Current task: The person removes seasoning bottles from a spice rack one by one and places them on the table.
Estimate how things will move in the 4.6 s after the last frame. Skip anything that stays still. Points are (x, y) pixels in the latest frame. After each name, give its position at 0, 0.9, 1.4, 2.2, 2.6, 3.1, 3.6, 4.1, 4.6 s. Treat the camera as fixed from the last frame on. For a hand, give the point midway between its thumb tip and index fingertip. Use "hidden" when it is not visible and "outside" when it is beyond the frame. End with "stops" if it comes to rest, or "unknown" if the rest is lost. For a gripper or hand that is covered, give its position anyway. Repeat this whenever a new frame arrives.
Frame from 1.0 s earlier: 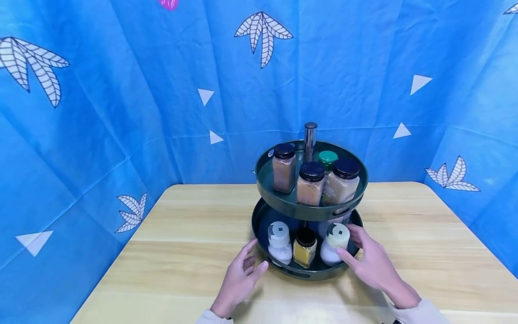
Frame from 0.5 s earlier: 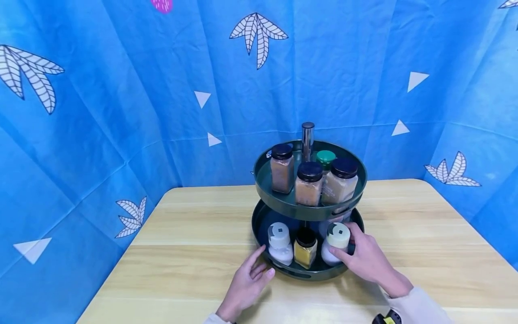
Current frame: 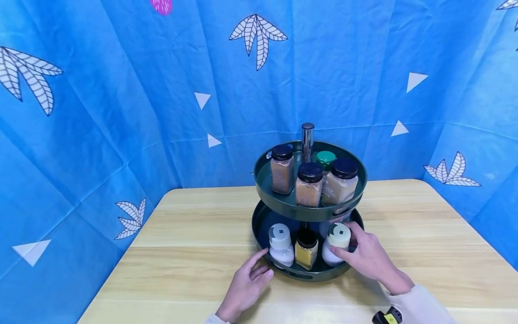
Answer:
white seasoning bottle with pale green cap: (336, 244) (336, 242) (340, 239) (345, 236) (347, 233) (348, 232) (351, 231) (352, 229) (356, 228)
right hand: (332, 239) (333, 236) (336, 232) (342, 227) (344, 224) (346, 223) (347, 222) (350, 220) (353, 217)

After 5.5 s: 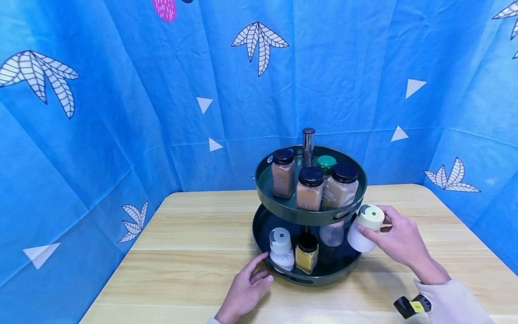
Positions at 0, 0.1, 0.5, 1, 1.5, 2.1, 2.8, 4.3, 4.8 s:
white seasoning bottle with pale green cap: (365, 229) (366, 229) (369, 229) (374, 228) (379, 229) (384, 230) (386, 233) (382, 239) (381, 242)
right hand: (364, 218) (365, 218) (368, 218) (372, 218) (378, 217) (384, 218) (385, 223) (380, 231) (378, 233)

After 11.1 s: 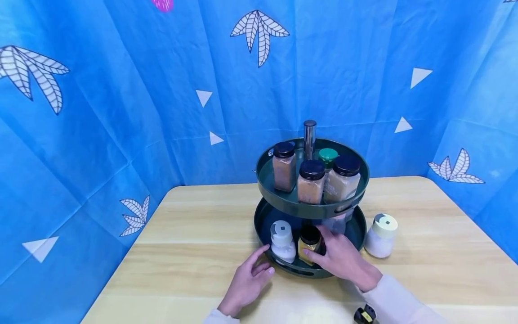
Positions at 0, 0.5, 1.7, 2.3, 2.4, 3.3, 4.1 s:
small yellow spice jar with black lid: (309, 245) (310, 242) (311, 242) (316, 240) (317, 240) (323, 239) (331, 239)
right hand: (303, 234) (303, 234) (306, 231) (311, 230) (312, 230) (320, 231) (328, 232)

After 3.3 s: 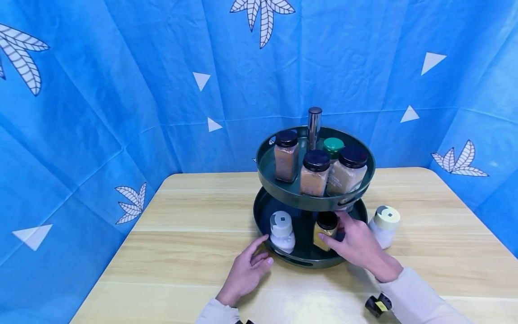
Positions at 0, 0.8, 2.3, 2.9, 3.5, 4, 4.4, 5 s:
small yellow spice jar with black lid: (325, 230) (333, 230) (345, 226) (349, 225) (353, 223) (356, 222) (360, 222) (365, 223)
right hand: (322, 222) (331, 223) (345, 221) (349, 219) (352, 219) (356, 218) (361, 218) (366, 218)

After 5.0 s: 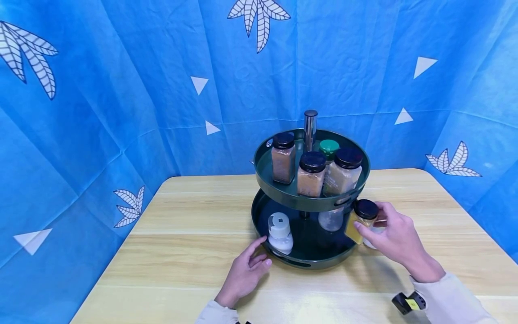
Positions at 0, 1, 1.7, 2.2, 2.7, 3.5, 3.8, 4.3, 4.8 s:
small yellow spice jar with black lid: (361, 222) (367, 225) (372, 228) (375, 229) (377, 230) (378, 235) (379, 236) (379, 240) (377, 243)
right hand: (362, 218) (368, 222) (373, 224) (376, 225) (378, 226) (380, 231) (380, 232) (381, 235) (377, 238)

